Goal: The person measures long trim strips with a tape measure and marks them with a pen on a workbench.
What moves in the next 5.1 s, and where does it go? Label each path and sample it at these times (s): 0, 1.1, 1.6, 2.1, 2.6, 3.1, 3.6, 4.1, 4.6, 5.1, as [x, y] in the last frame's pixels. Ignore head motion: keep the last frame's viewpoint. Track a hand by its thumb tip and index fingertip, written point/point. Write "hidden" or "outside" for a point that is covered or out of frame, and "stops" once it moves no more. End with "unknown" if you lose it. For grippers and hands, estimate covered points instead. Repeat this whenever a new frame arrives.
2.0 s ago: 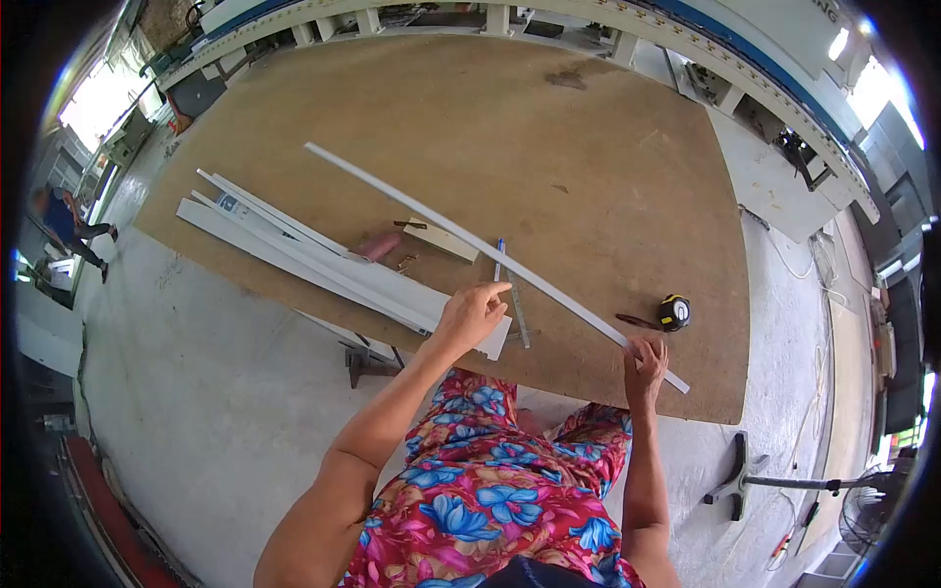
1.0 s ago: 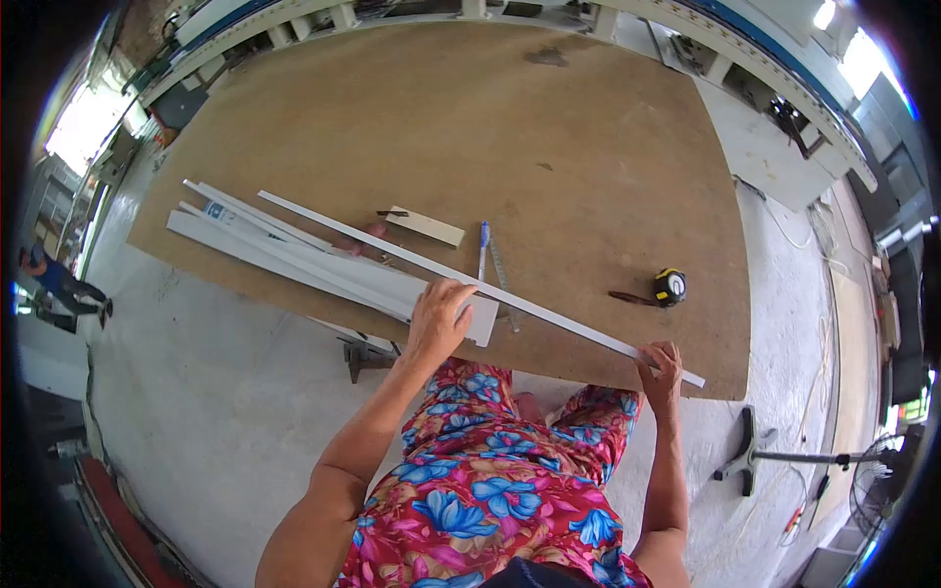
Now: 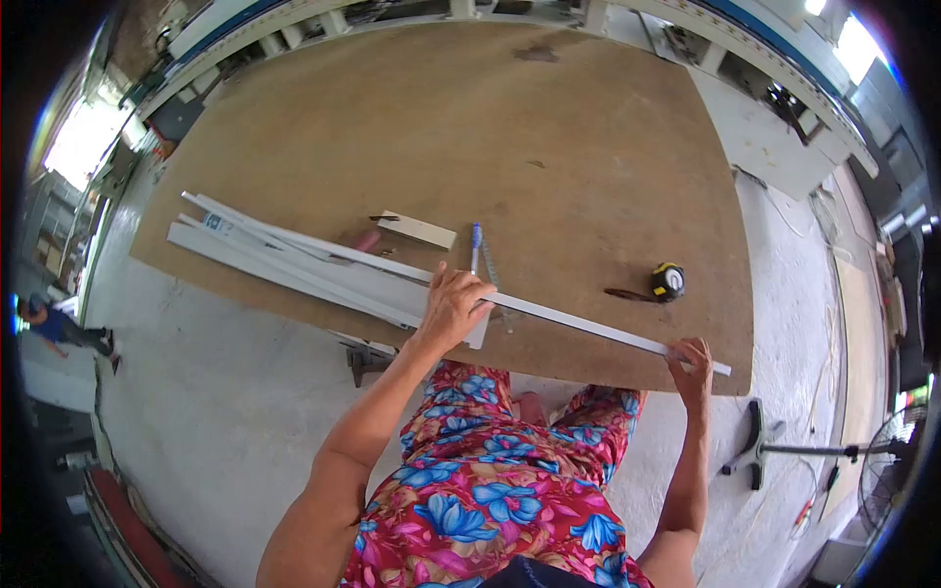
yellow and black tape measure: [668, 281] [664, 272] [613, 320] [570, 344] [590, 350] [548, 359] [541, 378] [540, 364] [466, 298] [509, 313]
left hand: [487, 307]/[491, 291] [511, 302]/[511, 281] [569, 344]/[572, 303] [540, 323]/[548, 307] [572, 373]/[568, 313] [545, 375]/[546, 341] [538, 385]/[557, 351] [530, 372]/[543, 344] [445, 293]/[453, 294] [524, 319]/[514, 316]
right hand: [668, 362]/[672, 347] [662, 284]/[666, 266] [614, 364]/[615, 291] [571, 383]/[578, 314] [627, 368]/[572, 323] [591, 366]/[593, 335] [580, 384]/[580, 378] [619, 384]/[613, 384] [738, 377]/[744, 356] [727, 353]/[729, 342]

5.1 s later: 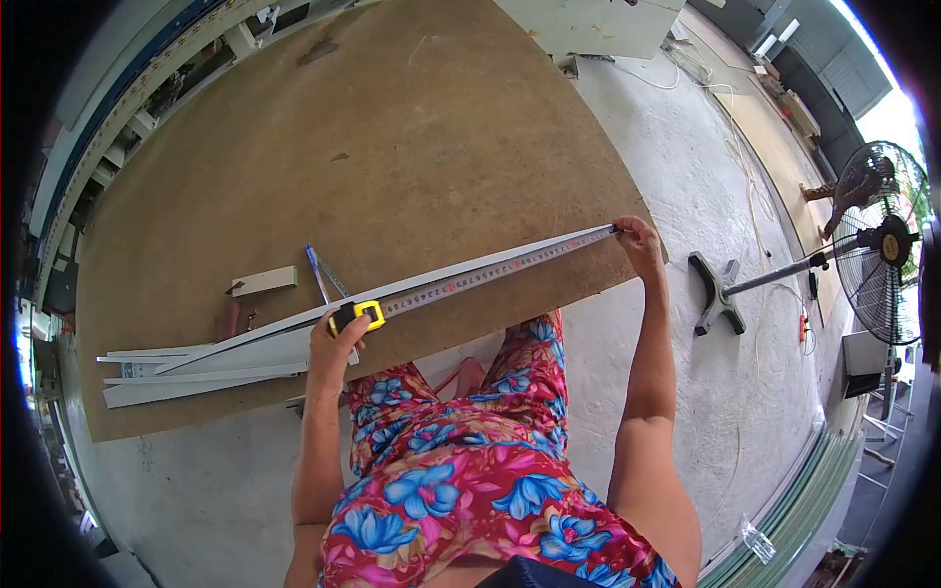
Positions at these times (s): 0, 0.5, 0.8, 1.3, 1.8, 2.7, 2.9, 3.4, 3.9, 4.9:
long narrow white trim strip: [379, 293] [398, 285] [410, 274] [405, 275] [405, 275] [407, 273] [412, 272] [353, 290] [387, 278] [405, 278]
yellow and black tape measure: [357, 318] [377, 296] [389, 292] [380, 278] [378, 275] [379, 278] [381, 277] [385, 273] [327, 286] [243, 342]
left hand: [363, 319]/[360, 319] [397, 299]/[378, 289] [411, 305]/[382, 282] [403, 286]/[377, 271] [401, 283]/[374, 267] [401, 288]/[372, 268] [402, 289]/[375, 269] [395, 289]/[366, 270] [329, 309]/[308, 286] [244, 354]/[238, 335]
right hand: [618, 234]/[614, 222] [616, 228]/[614, 217] [606, 227]/[602, 214] [604, 224]/[603, 212] [605, 223]/[601, 211] [613, 207]/[608, 209] [610, 208]/[607, 212] [608, 207]/[604, 212] [647, 204]/[644, 210] [694, 194]/[687, 197]

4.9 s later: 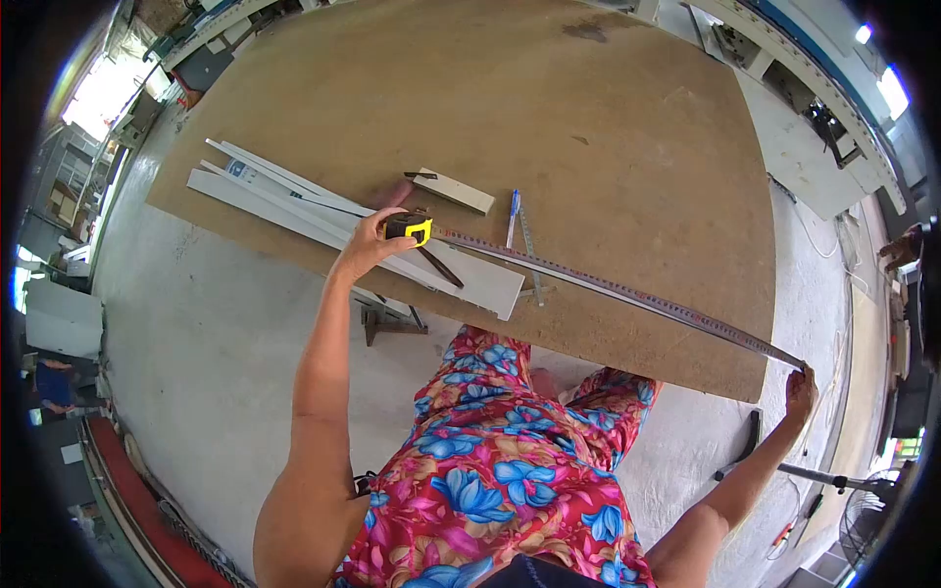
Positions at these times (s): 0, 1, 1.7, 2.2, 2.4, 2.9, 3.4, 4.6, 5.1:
long narrow white trim strip: [556, 272] [546, 285] [532, 282] [524, 283] [519, 282] [515, 284] [514, 281] [513, 283] [522, 288]
yellow and black tape measure: [409, 228] [330, 196] [311, 182] [307, 178] [310, 176] [307, 179] [302, 178] [305, 178] [313, 180]
left hand: [414, 241]/[411, 219] [332, 191]/[331, 198] [313, 178]/[303, 189] [307, 176]/[298, 185] [303, 174]/[300, 182] [300, 174]/[296, 184] [292, 174]/[292, 187] [290, 179]/[289, 190] [298, 172]/[297, 185]
right hand: [809, 365]/[802, 364] [805, 392]/[799, 390] [789, 372]/[783, 372] [773, 368]/[768, 372] [767, 369]/[763, 372] [756, 376]/[760, 373] [765, 369]/[760, 371] stops

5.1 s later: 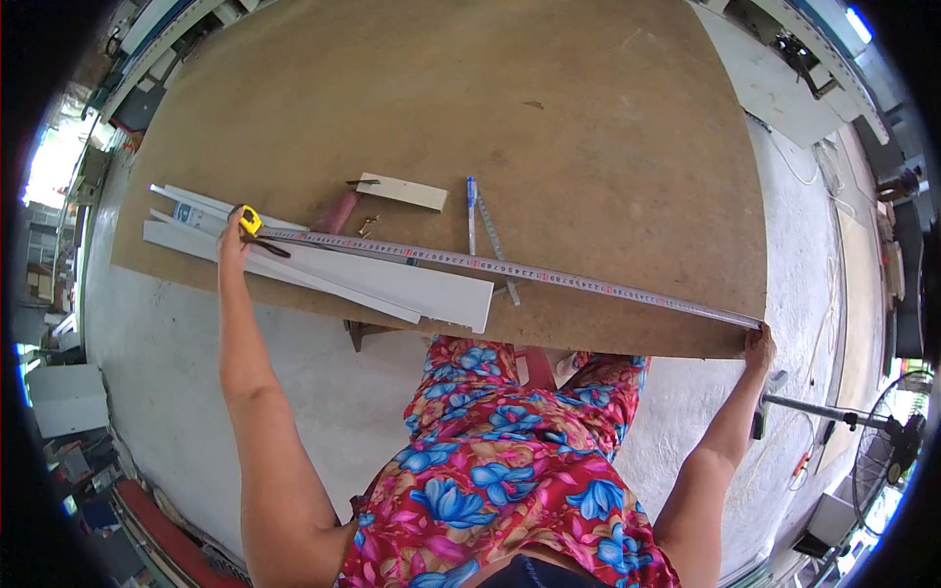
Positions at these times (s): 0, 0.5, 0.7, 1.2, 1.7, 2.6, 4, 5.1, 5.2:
long narrow white trim strip: [496, 266] [508, 267] [515, 261] [510, 250] [493, 255] [494, 259] [526, 255] [554, 254] [554, 254]
yellow and black tape measure: [247, 220] [246, 216] [245, 216] [235, 215] [210, 244] [242, 250] [266, 223] [580, 283] [604, 285]
left hand: [239, 206]/[242, 217] [235, 204]/[239, 213] [231, 206]/[234, 210] [219, 204]/[223, 207] [197, 230]/[202, 231] [228, 239]/[232, 244] [240, 217]/[244, 218] [608, 304]/[578, 273] [627, 301]/[600, 273]
right hand: [761, 324]/[758, 324] [765, 324]/[760, 323] [771, 315]/[767, 318] [773, 308]/[768, 310] [765, 294]/[760, 296] [761, 283]/[759, 281] [763, 280]/[761, 276] [761, 292]/[758, 285] [759, 288]/[756, 281]

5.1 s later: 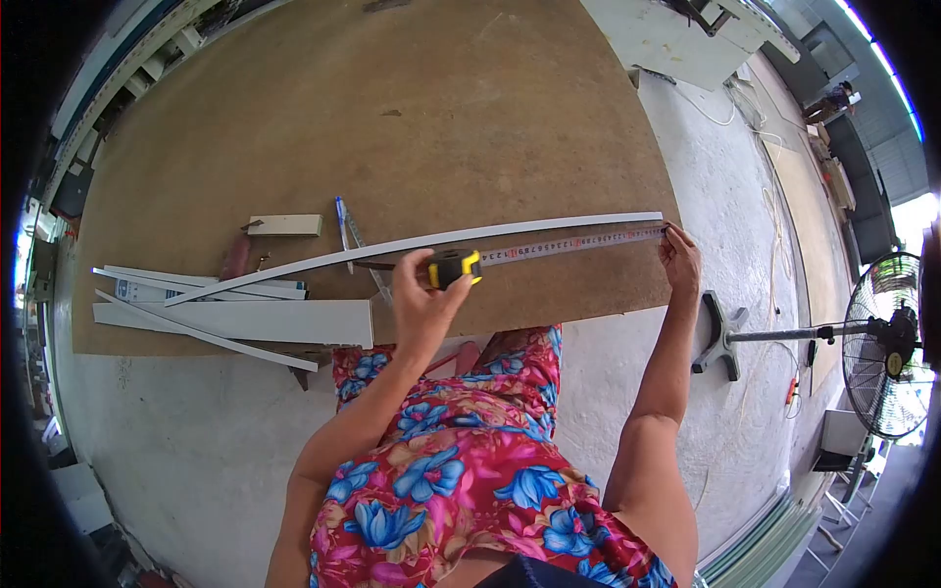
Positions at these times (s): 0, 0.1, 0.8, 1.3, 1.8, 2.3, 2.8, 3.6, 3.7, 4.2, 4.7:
yellow and black tape measure: [454, 268] [483, 264] [526, 241] [529, 241] [528, 239] [530, 240] [531, 237] [536, 232] [536, 230] [512, 228] [407, 241]
left hand: [467, 277]/[433, 256] [493, 271]/[460, 251] [548, 246]/[513, 226] [547, 247]/[516, 223] [549, 244]/[514, 223] [545, 247]/[513, 221] [544, 243]/[509, 223] [544, 236]/[506, 222] [544, 237]/[507, 221] [521, 235]/[482, 218] [410, 245]/[384, 239]
right hand: [671, 229]/[667, 223] [667, 226]/[663, 220] [668, 217]/[665, 214] [664, 213]/[665, 212] [662, 214]/[664, 211] [662, 214]/[663, 211] [663, 215]/[663, 213] [659, 216]/[657, 212] [649, 217]/[647, 213] [580, 224]/[576, 218] [485, 225]/[482, 220]

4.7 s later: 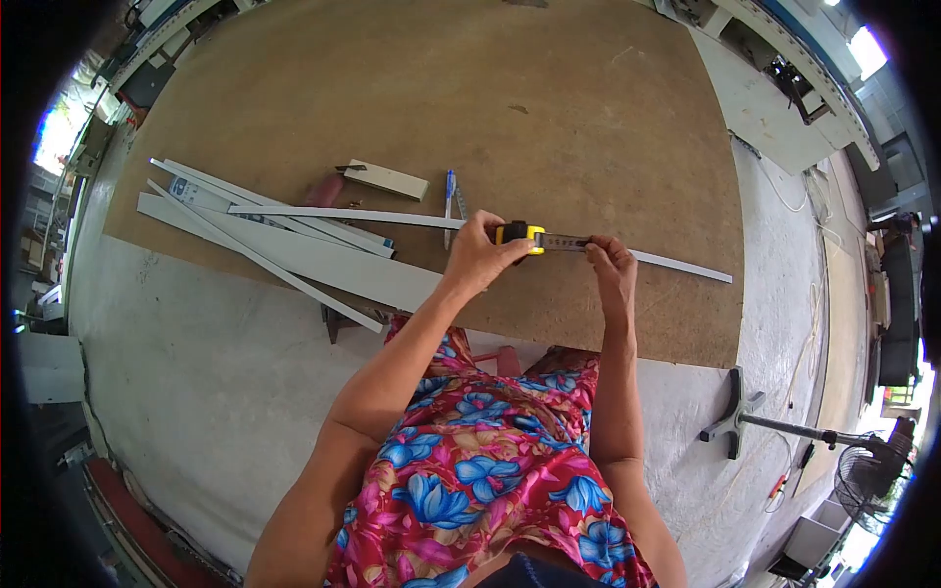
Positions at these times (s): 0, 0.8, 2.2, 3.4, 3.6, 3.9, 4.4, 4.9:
long narrow white trim strip: [473, 226] [473, 226] [463, 226] [466, 219] [488, 127] [646, 171] [617, 178] [617, 178]
yellow and black tape measure: [520, 238] [233, 209] [203, 204] [345, 310] [343, 307] [336, 312] [333, 317] [279, 337]
shorter narrow white trim strip: [256, 257] [256, 257] [256, 257] [256, 257] [256, 257] [256, 257] [256, 257] [236, 245]
left hand: [530, 243]/[499, 228] [234, 199]/[229, 209] [199, 197]/[202, 207] [317, 304]/[329, 293] [315, 304]/[328, 293] [308, 309]/[320, 296] [308, 313]/[318, 306] [252, 340]/[265, 329]
right hand: [594, 247]/[591, 241] [612, 240]/[612, 233] [609, 243]/[608, 237] [561, 249]/[563, 230] [596, 217]/[603, 201] [664, 213]/[671, 213] [573, 206]/[585, 183] [328, 318]/[319, 297]

